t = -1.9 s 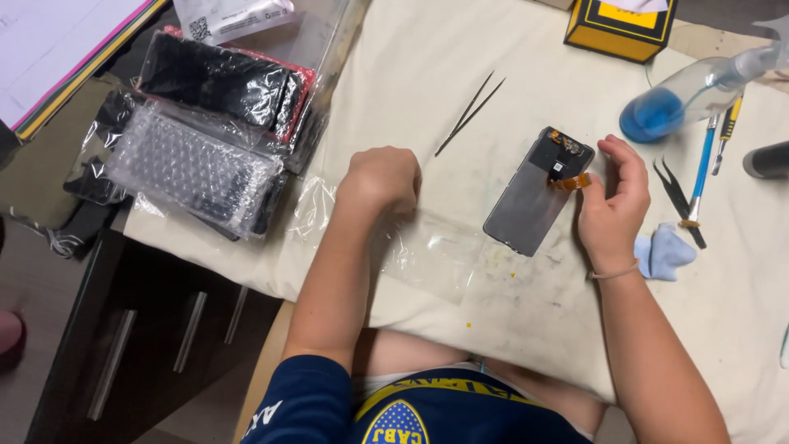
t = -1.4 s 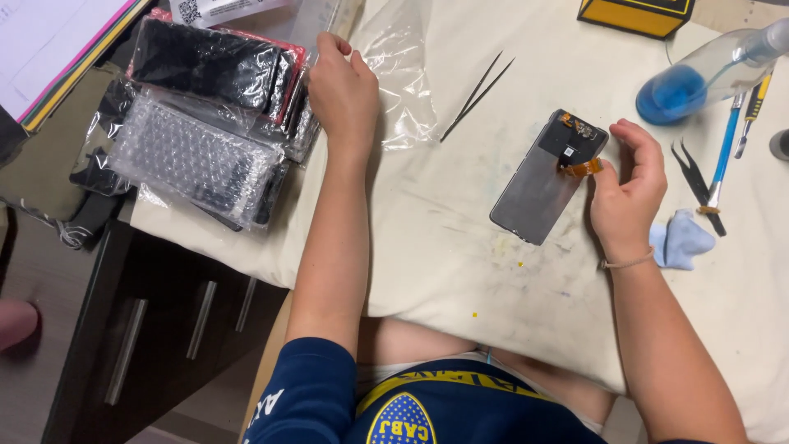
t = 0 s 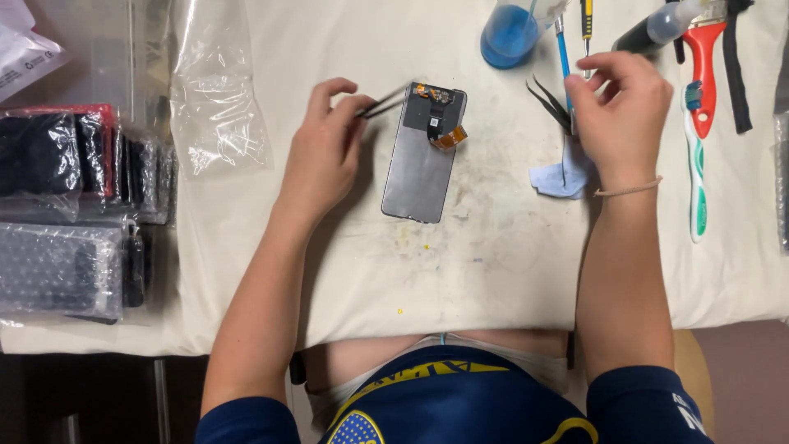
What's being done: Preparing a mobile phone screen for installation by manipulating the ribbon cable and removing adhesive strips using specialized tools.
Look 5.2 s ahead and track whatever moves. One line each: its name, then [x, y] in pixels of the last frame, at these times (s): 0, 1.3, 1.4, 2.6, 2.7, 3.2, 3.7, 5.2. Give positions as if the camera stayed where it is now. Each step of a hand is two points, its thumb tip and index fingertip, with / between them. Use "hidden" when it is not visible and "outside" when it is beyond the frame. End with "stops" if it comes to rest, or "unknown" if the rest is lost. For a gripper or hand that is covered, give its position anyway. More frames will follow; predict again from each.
straight black tweezers: [372, 109] [369, 159] [370, 154] [376, 160] [374, 157] [372, 159] [371, 158] [367, 154]
curved black tweezers: [558, 113] [464, 145] [475, 141] [483, 149] [485, 154] [468, 152] [463, 156] [463, 141]
left hand: [362, 123]/[370, 107] [385, 165]/[394, 146] [385, 158]/[393, 146] [392, 165]/[393, 163] [384, 159]/[383, 166] [381, 162]/[382, 169] [379, 165]/[390, 163] [385, 166]/[392, 145]
right hand: [576, 79]/[577, 68] [450, 151]/[449, 123] [458, 141]/[454, 116] [472, 157]/[461, 138] [472, 163]/[466, 153] [461, 158]/[453, 146] [449, 159]/[437, 144] [431, 142]/[433, 136]

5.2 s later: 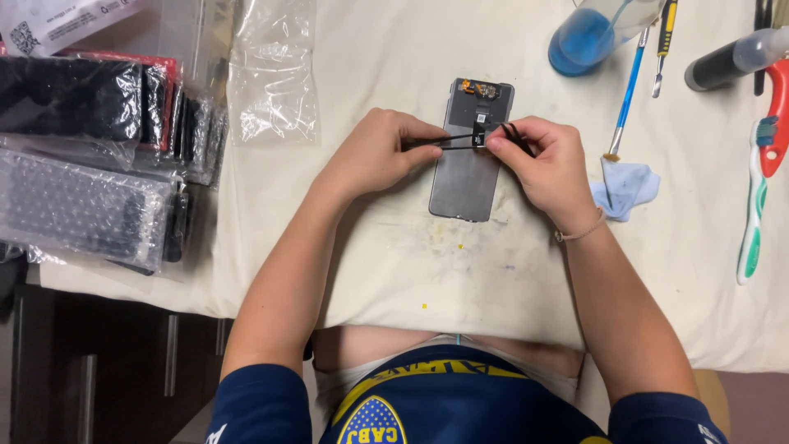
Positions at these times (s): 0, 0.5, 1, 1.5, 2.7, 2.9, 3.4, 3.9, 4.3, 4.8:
curved black tweezers: [521, 143] [511, 141] [518, 119] [562, 102] [551, 137] [548, 160] [536, 155] [534, 156] [537, 152] [537, 151]
left hand: [441, 157]/[450, 137] [448, 153]/[449, 153] [443, 156]/[440, 159] [448, 154]/[426, 155] [443, 155]/[432, 158] stops
right hand: [488, 139]/[491, 134] [478, 139]/[481, 134] [516, 115]/[502, 101] [558, 108]/[594, 82] [503, 136]/[505, 122] [503, 148]/[506, 143] [495, 146]/[508, 127] [490, 148]/[506, 129] [495, 149]/[506, 138] [494, 148]/[509, 142]

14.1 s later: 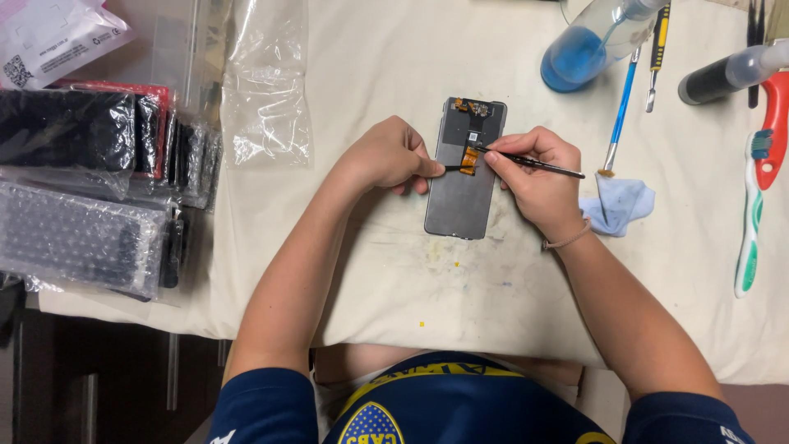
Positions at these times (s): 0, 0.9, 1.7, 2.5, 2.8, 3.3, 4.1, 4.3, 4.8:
straight black tweezers: [430, 168] [429, 168] [429, 168] [425, 167] [416, 159] [409, 95] [413, 112] stops
curved black tweezers: [529, 162] [532, 165] [550, 160] [575, 153] [584, 155] [573, 135] [548, 130] stops
left hand: [436, 172]/[426, 180] [438, 174]/[425, 183] [435, 173]/[426, 182] [433, 172]/[421, 180] [425, 162]/[414, 171] [421, 100]/[423, 80] [433, 105]/[436, 107] [431, 108]/[433, 111] [436, 119]/[436, 115]
right hand: [488, 151]/[500, 152] [494, 154]/[508, 154] [513, 140]/[529, 142] [543, 123]/[551, 135] [568, 117]/[544, 127] [559, 167]/[570, 77] [539, 139]/[525, 120] [536, 138]/[523, 120] [538, 134]/[525, 108]

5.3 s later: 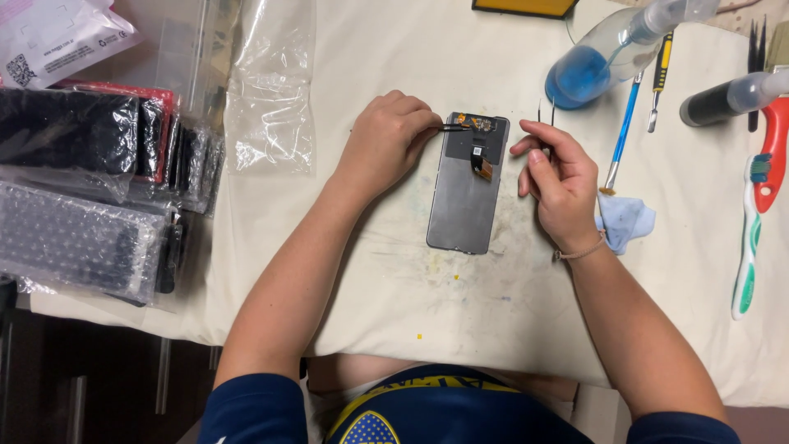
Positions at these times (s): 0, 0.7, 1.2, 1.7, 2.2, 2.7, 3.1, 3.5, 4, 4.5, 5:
curved black tweezers: [546, 148] [546, 147] [516, 151] [487, 144] [481, 164] [483, 167] [528, 146] [521, 123] [541, 129] [530, 134] [519, 144]
left hand: [436, 125]/[441, 122] [433, 123]/[442, 122] [438, 125]/[439, 130] [440, 126]/[439, 133] [437, 125]/[445, 127] [445, 162]/[448, 130] [444, 165]/[450, 123] [455, 172]/[450, 123] [453, 171]/[461, 130] [452, 171]/[461, 133] [441, 168]/[459, 137]
right hand: [534, 152]/[525, 124] [532, 152]/[524, 124] [496, 143]/[490, 130] [472, 139]/[465, 128] [477, 160]/[464, 142] [472, 166]/[462, 136] [532, 133]/[501, 112] [515, 122]/[515, 106] [528, 118]/[526, 94] [520, 121]/[509, 98] [501, 127]/[491, 120]

